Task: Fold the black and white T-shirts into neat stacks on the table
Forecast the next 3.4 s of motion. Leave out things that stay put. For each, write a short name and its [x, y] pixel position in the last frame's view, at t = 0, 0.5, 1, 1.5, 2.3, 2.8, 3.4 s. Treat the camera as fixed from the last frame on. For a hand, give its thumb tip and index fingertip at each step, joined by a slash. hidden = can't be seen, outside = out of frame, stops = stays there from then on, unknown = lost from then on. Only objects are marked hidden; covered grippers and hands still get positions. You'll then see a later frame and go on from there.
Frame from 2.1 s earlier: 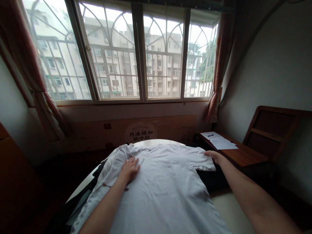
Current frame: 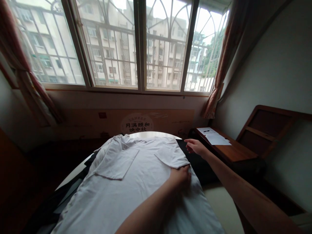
white T-shirt: [144, 185] [144, 188] [143, 183] [150, 187] [133, 180] [137, 181] [132, 182]
left hand: [191, 174]/[190, 165] [186, 170]/[187, 172] [179, 174]/[181, 173] [160, 150]/[157, 149] [174, 137]/[170, 137] [176, 136]/[173, 136] [184, 150]/[178, 144]
right hand: [185, 144]/[183, 142] [190, 165]/[187, 161] [190, 164]/[187, 164] [190, 165]/[187, 161] [190, 164]/[187, 163] [190, 165]/[188, 164] [190, 166]/[188, 165]

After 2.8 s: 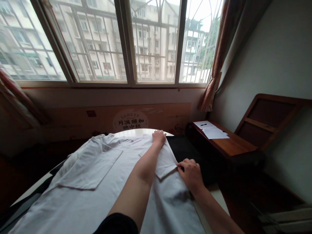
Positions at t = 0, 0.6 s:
left hand: [166, 133]/[163, 133] [174, 149]/[168, 143]

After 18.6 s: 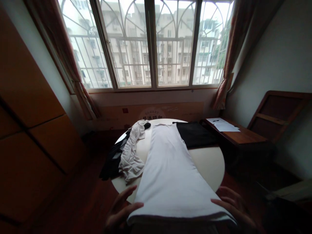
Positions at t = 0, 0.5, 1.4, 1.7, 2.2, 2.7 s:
white T-shirt: [170, 161] [171, 165] [171, 167] stops
left hand: [134, 216]/[139, 208] [136, 205]/[139, 203] outside/[213, 233] [210, 232]/[212, 229] [203, 219]/[208, 221] outside

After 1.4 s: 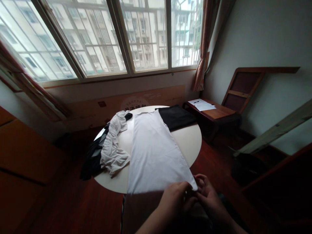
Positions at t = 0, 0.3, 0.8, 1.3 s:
left hand: [192, 202]/[192, 195] [189, 195]/[191, 192] [181, 188]/[185, 189] [197, 199]/[198, 197]
right hand: [193, 191]/[196, 178] [196, 190]/[196, 185] [189, 197]/[186, 190] [195, 187]/[194, 201]

